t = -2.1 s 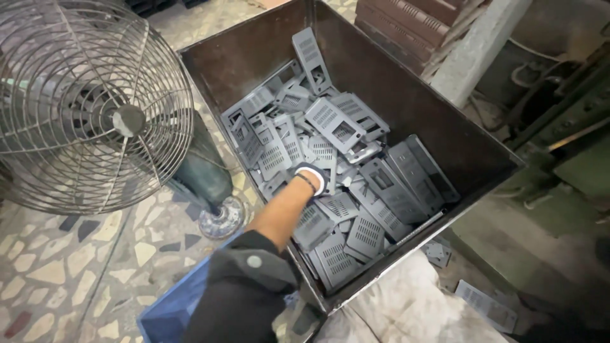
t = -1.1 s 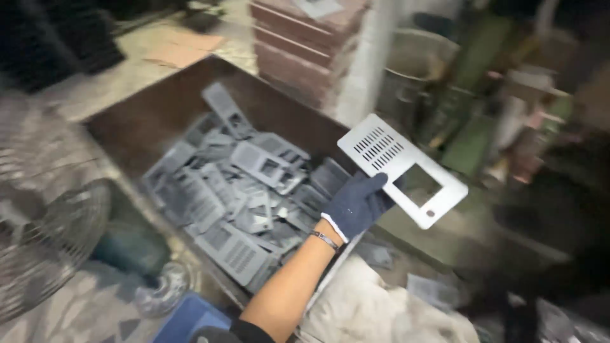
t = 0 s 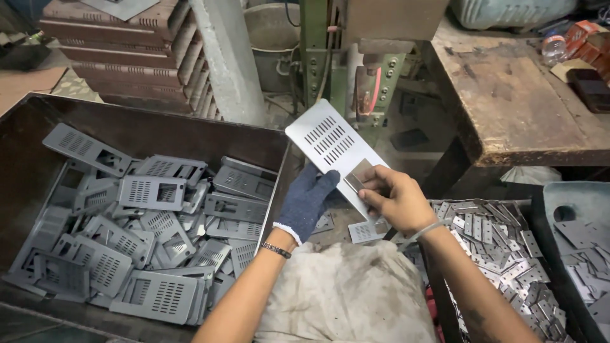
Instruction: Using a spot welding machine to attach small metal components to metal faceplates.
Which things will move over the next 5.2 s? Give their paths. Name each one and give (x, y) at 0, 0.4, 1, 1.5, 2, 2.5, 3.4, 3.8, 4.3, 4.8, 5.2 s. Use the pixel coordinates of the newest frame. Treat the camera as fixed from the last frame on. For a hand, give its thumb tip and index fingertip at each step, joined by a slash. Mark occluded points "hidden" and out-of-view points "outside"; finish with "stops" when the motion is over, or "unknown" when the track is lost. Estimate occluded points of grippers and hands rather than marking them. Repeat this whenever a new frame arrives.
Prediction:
grey slotted metal faceplate: (341, 157) (339, 148) (338, 140) (338, 139) (337, 133) (345, 100) (347, 88) (349, 90) (351, 79) (345, 84) (346, 88)
small metal hinge: (356, 183) (358, 169) (360, 162) (361, 160) (361, 154) (367, 116) hidden hidden (369, 90) stops
left hand: (334, 174)/(336, 160) (324, 163)/(327, 154) (324, 158)/(328, 150) (326, 159)/(327, 148) (325, 153)/(325, 140) (333, 113)/(334, 109) (337, 86)/(342, 86) (322, 84)/(325, 85) (323, 82)/(324, 79) (322, 91)/(323, 92) (326, 91)/(327, 97)
right hand: (360, 195)/(359, 185) (384, 194)/(381, 188) (390, 186)/(383, 181) (392, 184)/(386, 180) (392, 176)/(387, 171) (399, 135)/(397, 136) (399, 105)/(399, 105) (398, 107)/(399, 109) (400, 105)/(399, 106) (406, 101)/(406, 105) (410, 101)/(407, 105)

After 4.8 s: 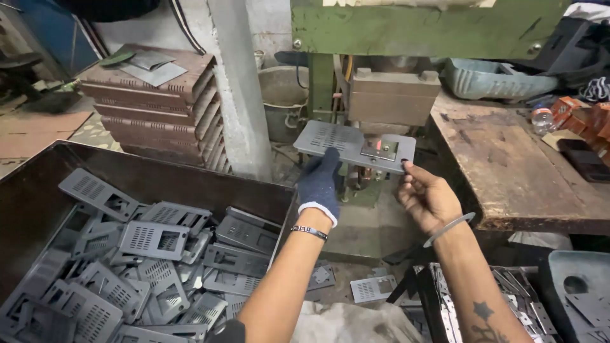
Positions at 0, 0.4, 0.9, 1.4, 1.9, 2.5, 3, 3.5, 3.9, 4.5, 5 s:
grey slotted metal faceplate: (354, 148) (354, 151) (356, 145) (341, 145) (340, 146) (340, 259) (350, 249) (361, 238) (371, 228) (356, 220) (356, 223)
small metal hinge: (376, 156) (378, 156) (379, 156) (362, 155) (343, 220) (326, 279) (334, 267) (342, 252) (350, 238) (334, 235) (333, 237)
small square metal cover plate: hidden hidden hidden hidden hidden hidden hidden (566, 224) (412, 251) (350, 243) (349, 245)
left hand: (333, 153)/(334, 152) (336, 153)/(337, 157) (335, 152)/(335, 148) (318, 149)/(321, 148) (321, 145)/(323, 145) (297, 230)/(302, 222) unknown
right hand: (409, 165)/(410, 168) (413, 165)/(411, 169) (414, 166)/(413, 167) (393, 162)/(393, 164) (427, 187)/(417, 192) outside (583, 300)/(605, 296) (568, 242)/(564, 223) (419, 232)/(414, 230) (356, 243)/(366, 232) (367, 236)/(369, 232)

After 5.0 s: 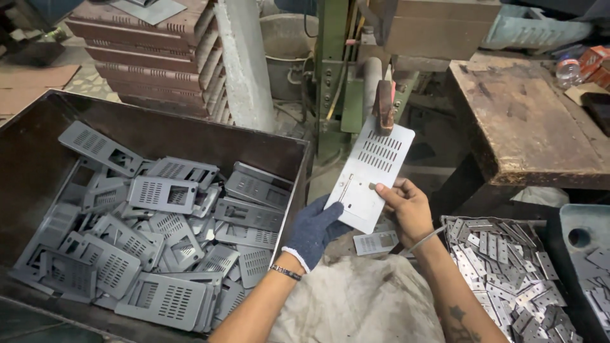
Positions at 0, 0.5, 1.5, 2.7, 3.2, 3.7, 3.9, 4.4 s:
grey slotted metal faceplate: (370, 173) (368, 174) (366, 173) (411, 115) (401, 114) (402, 111) (409, 101) (408, 101)
small metal hinge: (345, 188) (343, 187) (342, 186) (386, 115) (379, 107) (380, 105) (383, 99) (384, 99)
small square metal cover plate: (361, 196) (359, 196) (358, 195) (403, 127) (399, 117) (401, 115) (404, 110) (405, 109)
left hand: (339, 205)/(346, 195) (338, 205)/(344, 197) (337, 204)/(342, 197) (379, 134)/(385, 127) (375, 120)/(379, 118) (377, 118)/(379, 114) (378, 115)/(381, 111) (381, 112)/(384, 110)
right hand: (380, 187)/(382, 183) (380, 184)/(382, 186) (378, 184)/(381, 187) (433, 117)/(435, 122) (422, 103)/(420, 106) (425, 98)/(426, 103) (425, 94)/(424, 100) (427, 93)/(425, 98)

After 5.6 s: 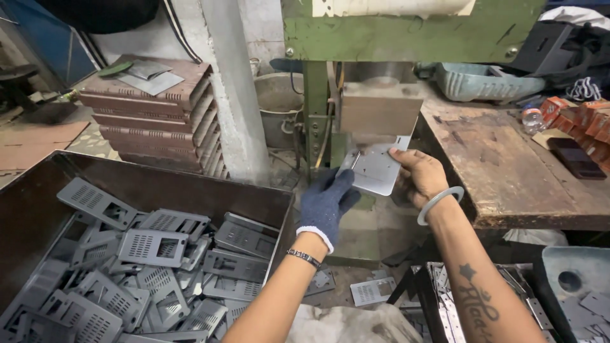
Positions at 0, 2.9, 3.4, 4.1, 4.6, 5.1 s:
grey slotted metal faceplate: hidden hidden hidden (217, 194) (294, 210) (318, 227)
left hand: (348, 175)/(347, 169) (229, 257)/(226, 256) (236, 259)/(235, 259) (218, 219)/(225, 207) (302, 238)/(307, 226) (320, 251)/(326, 238)

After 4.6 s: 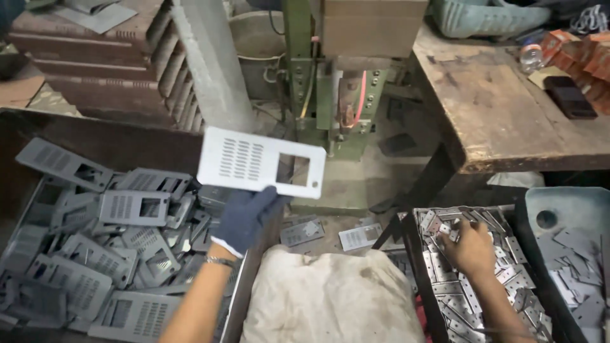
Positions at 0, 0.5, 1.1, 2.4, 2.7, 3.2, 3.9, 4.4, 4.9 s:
grey slotted metal faceplate: (261, 163) (288, 179) (288, 184) (284, 183) (285, 182) (288, 185) (297, 164) (306, 125) (312, 113)
small metal hinge: hidden hidden (344, 197) (307, 199) (308, 199) (310, 201) (325, 180) (333, 135) (340, 123)
left hand: (272, 192)/(277, 179) (291, 204)/(298, 190) (295, 210)/(296, 191) (282, 205)/(288, 196) (283, 205)/(286, 196) (283, 206)/(288, 195) (293, 190)/(295, 172) (301, 154)/(308, 144) (311, 134)/(319, 137)
right hand: (439, 238)/(456, 230) (442, 250)/(447, 248) (362, 196)/(360, 181) (334, 216)/(331, 211) (333, 217)/(331, 212) (335, 219)/(334, 217) (357, 198)/(354, 196) (368, 152)/(369, 158) (374, 138)/(375, 143)

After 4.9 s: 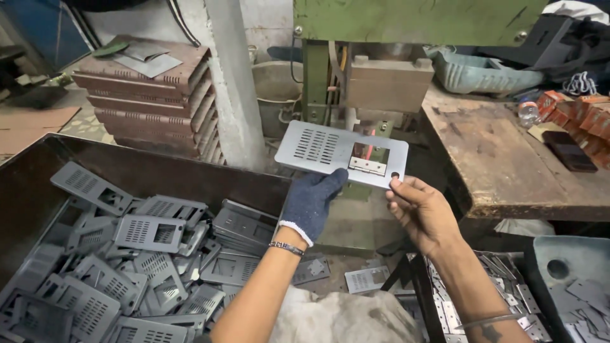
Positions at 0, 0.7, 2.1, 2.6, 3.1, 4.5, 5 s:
grey slotted metal faceplate: (341, 155) (344, 132) (351, 135) (352, 138) (335, 133) hidden hidden
small metal hinge: (367, 166) (368, 139) (374, 142) (365, 142) (356, 141) hidden hidden
left hand: (341, 174)/(346, 176) (343, 146)/(344, 142) (329, 137)/(327, 138) (330, 139)/(329, 138) (311, 134)/(315, 140) unknown
right hand: (397, 181)/(397, 185) (398, 151)/(396, 155) (403, 152)/(402, 153) (403, 153)/(402, 155) (385, 149)/(383, 152) (582, 296)/(605, 281) (594, 289)/(606, 286)

